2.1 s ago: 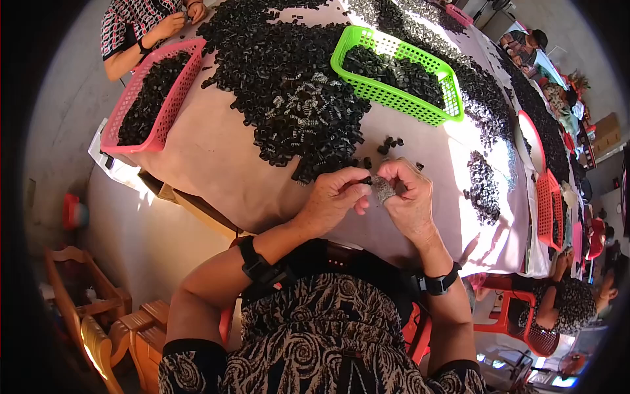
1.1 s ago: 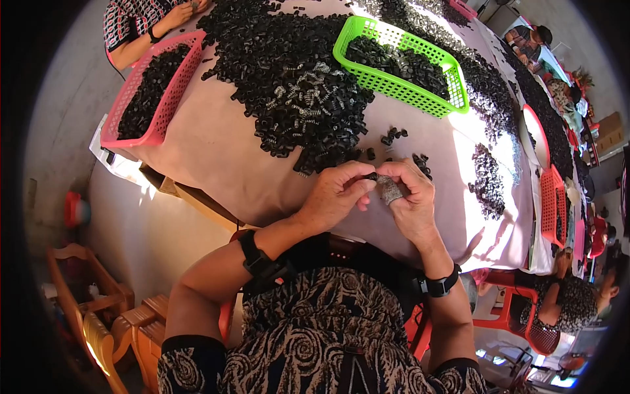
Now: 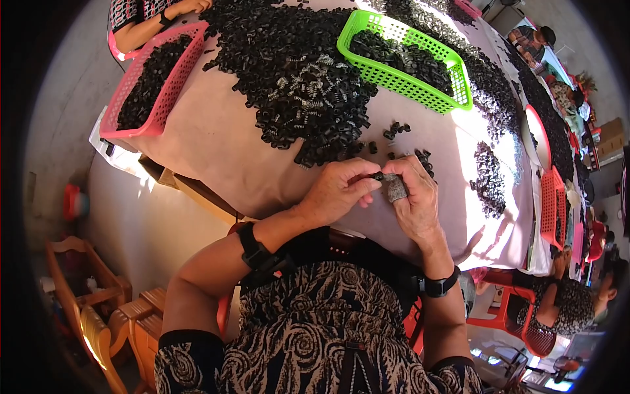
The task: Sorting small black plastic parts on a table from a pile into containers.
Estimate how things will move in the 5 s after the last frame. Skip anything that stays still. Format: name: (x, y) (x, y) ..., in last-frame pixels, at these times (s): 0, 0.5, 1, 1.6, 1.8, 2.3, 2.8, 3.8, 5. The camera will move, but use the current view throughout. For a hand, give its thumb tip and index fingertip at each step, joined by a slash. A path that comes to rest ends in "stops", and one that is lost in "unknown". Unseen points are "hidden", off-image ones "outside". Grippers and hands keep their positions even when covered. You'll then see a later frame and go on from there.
small black plastic clip piece: hidden hidden hidden hidden (427, 151) (386, 169) (385, 173) (383, 181) (387, 185)
right hand: (396, 184)/(390, 168) (391, 190)/(385, 169) (452, 159)/(450, 153) (433, 157)/(430, 148) (432, 155)/(430, 149) (395, 171)/(394, 165) (396, 180)/(394, 167) (399, 191)/(393, 180) (407, 193)/(396, 184)

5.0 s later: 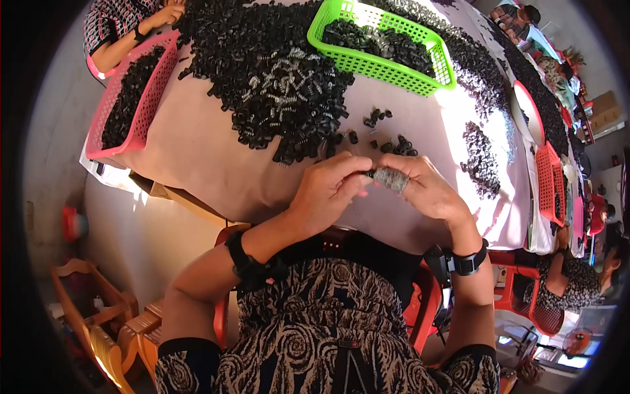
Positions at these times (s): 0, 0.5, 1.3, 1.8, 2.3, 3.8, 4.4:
small black plastic clip piece: (367, 173) (374, 195) hidden hidden hidden hidden hidden
small black plastic clip piece: hidden hidden hidden hidden (398, 147) (359, 158) (360, 158)
left hand: (362, 177)/(370, 167) (370, 203)/(382, 194) (356, 173)/(363, 164) (361, 175)/(367, 168) (362, 176)/(369, 169) (356, 165)/(364, 157) (357, 164)/(364, 159)
right hand: (393, 180)/(381, 172) (376, 196)/(372, 208) (421, 114)/(425, 122) (408, 143)/(408, 142) (408, 150)/(408, 145) (414, 148)/(397, 133) (406, 145)/(397, 135)

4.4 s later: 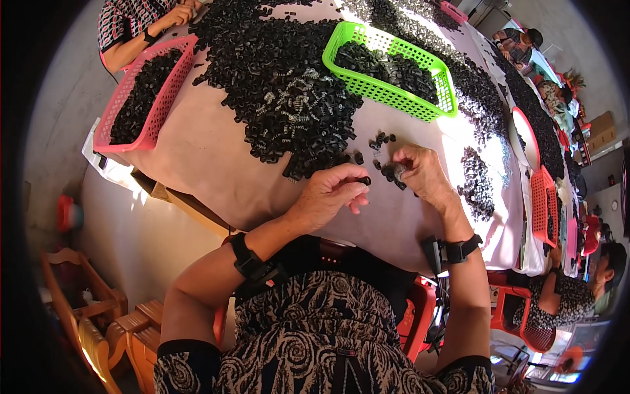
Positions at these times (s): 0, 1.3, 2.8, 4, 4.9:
right hand: (407, 169)/(399, 159) (382, 189)/(372, 172) (386, 187)/(383, 177) (379, 191)/(376, 178) (397, 161)/(389, 151)

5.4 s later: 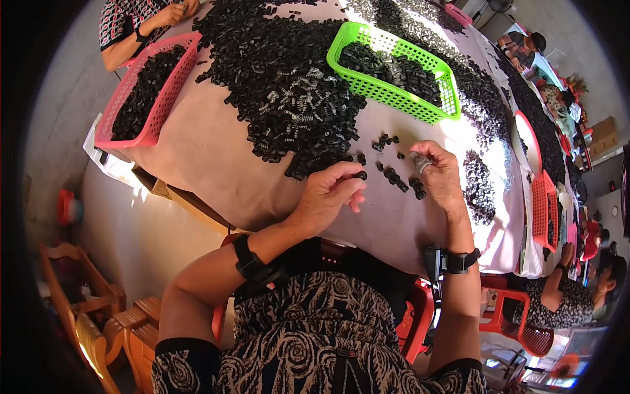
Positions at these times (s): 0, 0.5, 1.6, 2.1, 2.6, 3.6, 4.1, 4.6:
small black plastic clip piece: (361, 175) (362, 176) (362, 177) (367, 185) (367, 190) (369, 192) (380, 210) (380, 224)
small black plastic clip piece: hidden (382, 166) (370, 175) (374, 185) (373, 189) (374, 191) (385, 210) hidden
left hand: (357, 182)/(366, 174) (359, 182)/(366, 174) (362, 183)/(368, 175) (365, 192)/(372, 184) (364, 196)/(371, 188) (363, 197)/(371, 188) (374, 215)/(381, 205) (377, 230)/(386, 220)
right hand: (416, 160)/(410, 152) (399, 173)/(386, 158) (377, 182)/(371, 169) (393, 197)/(380, 179) (391, 199)/(383, 188) (392, 204)/(384, 195) (385, 213)/(383, 215) (378, 222)/(384, 238)

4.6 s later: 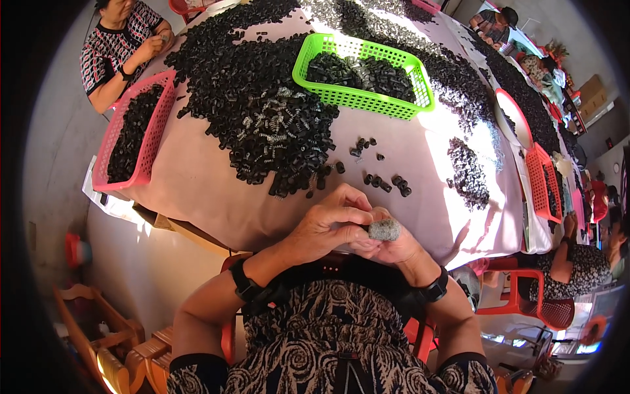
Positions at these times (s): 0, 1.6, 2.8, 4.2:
small black plastic clip piece: hidden (355, 150) (351, 198) (342, 184)
left hand: (363, 233)/(370, 223) (334, 188)/(340, 181) (344, 194)/(352, 190) (337, 187)/(344, 181)
right hand: (363, 225)/(372, 240) (366, 150)/(361, 144) (355, 208)/(348, 186) (370, 161)/(367, 156)

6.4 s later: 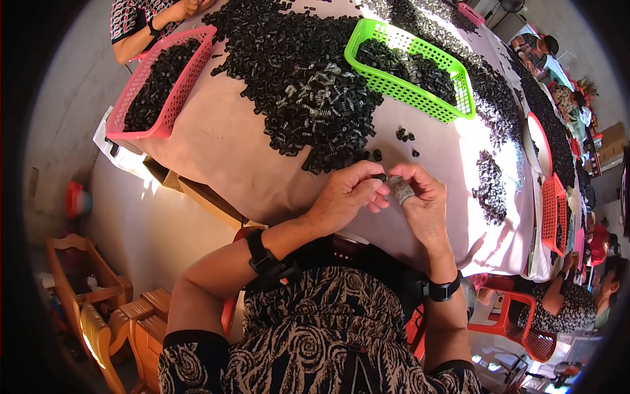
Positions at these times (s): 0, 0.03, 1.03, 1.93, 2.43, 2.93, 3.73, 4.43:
small black plastic clip piece: hidden hidden hidden hidden hidden (418, 145) (391, 179) (390, 186)
left hand: (377, 180)/(386, 175) (377, 180)/(385, 175) (375, 180)/(383, 172) (378, 190)/(386, 182) (380, 189)/(386, 182) (381, 188)/(387, 182) (381, 189)/(386, 181) (380, 195)/(384, 186)
right hand: (393, 186)/(394, 174) (393, 185)/(394, 175) (457, 167)/(455, 161) (431, 181)/(432, 172) (428, 159)/(425, 150) (422, 153)/(420, 149) (396, 187)/(394, 175) (405, 198)/(397, 188)

